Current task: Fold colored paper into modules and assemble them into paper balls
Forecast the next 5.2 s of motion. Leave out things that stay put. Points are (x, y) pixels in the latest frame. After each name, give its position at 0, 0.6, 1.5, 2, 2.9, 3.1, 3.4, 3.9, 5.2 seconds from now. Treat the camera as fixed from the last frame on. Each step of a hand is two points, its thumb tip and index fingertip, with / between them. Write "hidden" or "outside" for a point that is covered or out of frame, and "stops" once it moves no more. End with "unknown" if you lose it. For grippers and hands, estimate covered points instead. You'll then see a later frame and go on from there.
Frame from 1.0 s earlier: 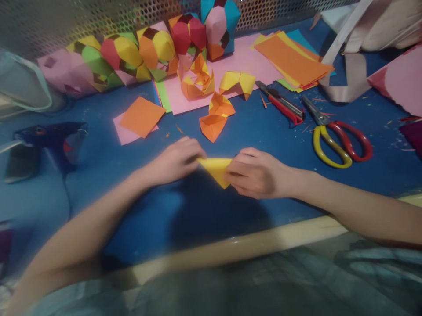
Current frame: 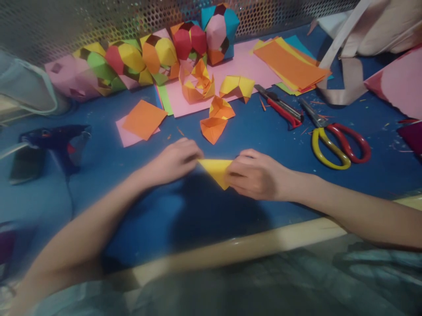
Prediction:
yellow square paper sheet: (219, 170) (219, 170) (217, 170) (217, 169) (224, 172) (224, 170) (225, 170) (228, 168) (229, 171)
left hand: (198, 158)/(202, 164) (201, 158)/(200, 164) (205, 158)/(200, 163) (195, 152)/(200, 156) (216, 177)/(212, 178) (212, 177)/(203, 181) (212, 183)/(203, 188) (222, 193)/(235, 184) (225, 197)/(224, 197)
right hand: (231, 180)/(233, 184) (230, 181)/(235, 184) (228, 182)/(229, 186) (229, 183)/(229, 185) (234, 179)/(238, 175) (244, 171)/(255, 172) (260, 143)/(267, 152) (244, 168)/(236, 173) (257, 161)/(252, 170)

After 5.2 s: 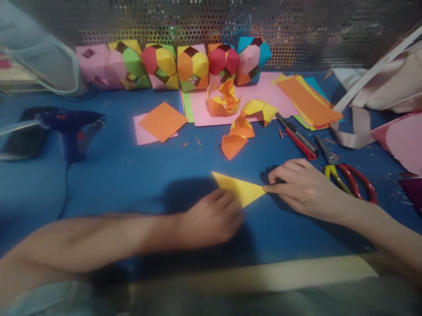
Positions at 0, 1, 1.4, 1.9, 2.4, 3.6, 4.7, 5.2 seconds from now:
yellow square paper sheet: (243, 190) (237, 191) (241, 173) (240, 159) (240, 172) (238, 174) (237, 175) (242, 176)
left hand: (237, 216)/(233, 216) (222, 193)/(225, 188) (226, 171)/(224, 175) (227, 159)/(223, 151) (223, 173)/(230, 164) (229, 171)/(229, 160) (234, 169)/(228, 155) (232, 166)/(231, 155)
right hand: (274, 185)/(265, 192) (242, 215)/(238, 181) (250, 167)/(248, 158) (255, 166)/(247, 150) (251, 172)/(241, 161) (250, 168)/(244, 154) (257, 174)/(254, 159) (264, 166)/(260, 158)

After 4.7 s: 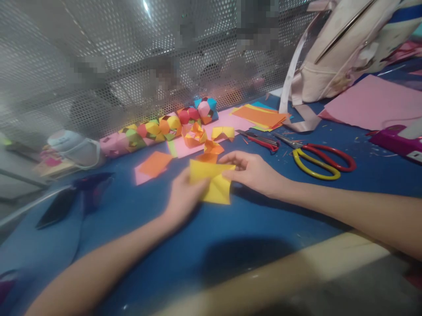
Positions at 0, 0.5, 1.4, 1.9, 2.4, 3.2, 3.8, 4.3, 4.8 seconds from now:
yellow square paper sheet: (214, 182) (217, 181) (221, 189) (218, 185) (218, 186) (222, 192) (225, 189) (219, 185) (221, 185)
left hand: (209, 178)/(205, 170) (203, 174)/(206, 169) (210, 178)/(214, 176) (216, 187)/(215, 173) (215, 188)/(215, 174) (209, 183)/(213, 175) (198, 169)/(203, 171) (214, 183)/(213, 173) (211, 182)/(212, 174)
right hand: (223, 174)/(220, 165) (225, 166)/(224, 162) (224, 165)/(229, 168) (223, 179)/(215, 174) (221, 181)/(215, 175) (220, 175)/(223, 175) (232, 177)/(223, 172) (225, 175)/(221, 167) (225, 168)/(230, 162)

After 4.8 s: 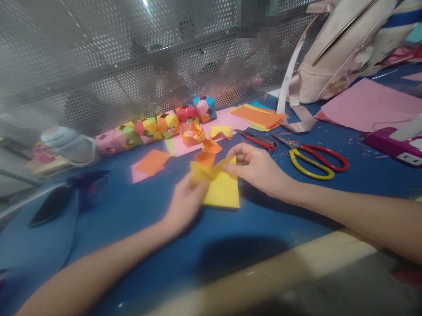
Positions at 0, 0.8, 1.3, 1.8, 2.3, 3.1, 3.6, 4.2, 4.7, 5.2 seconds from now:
yellow square paper sheet: (218, 184) (214, 183) (215, 183) (220, 192) (219, 199) (221, 190) (218, 189) (221, 190) (215, 184) (218, 188)
left hand: (208, 181)/(210, 173) (211, 185)/(211, 173) (211, 186)/(211, 175) (206, 187)/(210, 178) (204, 191)/(212, 182) (212, 189)/(215, 180) (213, 185)/(209, 185) (213, 185)/(210, 180) (206, 179)/(209, 174) (208, 179)/(212, 172)
right hand: (223, 167)/(228, 161) (221, 171)/(225, 167) (221, 180)/(218, 172) (232, 186)/(229, 186) (227, 189)/(218, 192) (228, 183)/(221, 182) (225, 183)/(216, 176) (231, 177)/(218, 171) (223, 172)/(221, 165) (222, 170)/(225, 170)

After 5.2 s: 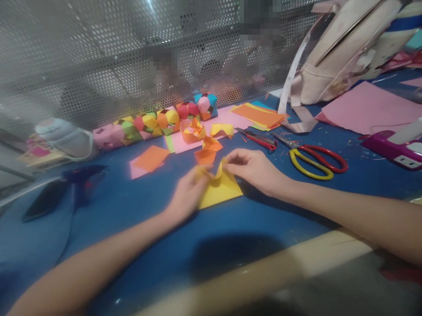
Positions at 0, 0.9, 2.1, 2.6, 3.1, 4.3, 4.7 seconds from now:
yellow square paper sheet: (218, 185) (219, 194) (217, 191) (217, 192) (218, 192) (216, 190) (216, 187)
left hand: (209, 176)/(213, 169) (219, 182)/(220, 186) (209, 184)/(221, 184) (208, 184)/(221, 183) (212, 185)/(221, 182) (215, 177)/(213, 182) (213, 179)/(217, 173)
right hand: (224, 168)/(226, 168) (220, 177)/(222, 180) (227, 179)/(217, 185) (228, 183)/(217, 187) (223, 178)/(220, 181) (221, 176)/(221, 177) (222, 174)/(220, 176)

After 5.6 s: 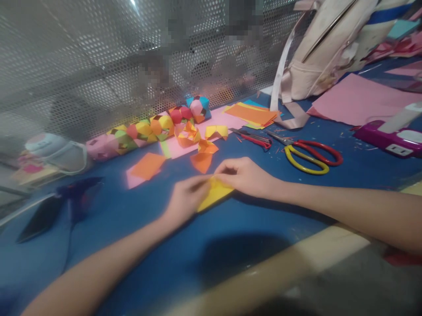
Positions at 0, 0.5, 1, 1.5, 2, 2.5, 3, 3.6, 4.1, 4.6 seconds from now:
yellow square paper sheet: (214, 192) (211, 189) (208, 189) (212, 183) (218, 196) (218, 196) (216, 175) (218, 185) stops
left hand: (211, 184)/(214, 179) (208, 179)/(210, 177) (207, 178)/(207, 181) (214, 187)/(212, 181) (215, 192)/(218, 180) (218, 180)/(215, 184) (213, 173)/(210, 169) (213, 176)/(214, 183) stops
right hand: (218, 177)/(216, 182) (218, 174)/(216, 179) (215, 173)/(215, 179) (217, 175)/(219, 183) (222, 179)/(220, 186) (221, 178)/(218, 179) (220, 169)/(221, 168) (223, 174)/(216, 179) (218, 176)/(221, 179) (216, 187)/(214, 174)

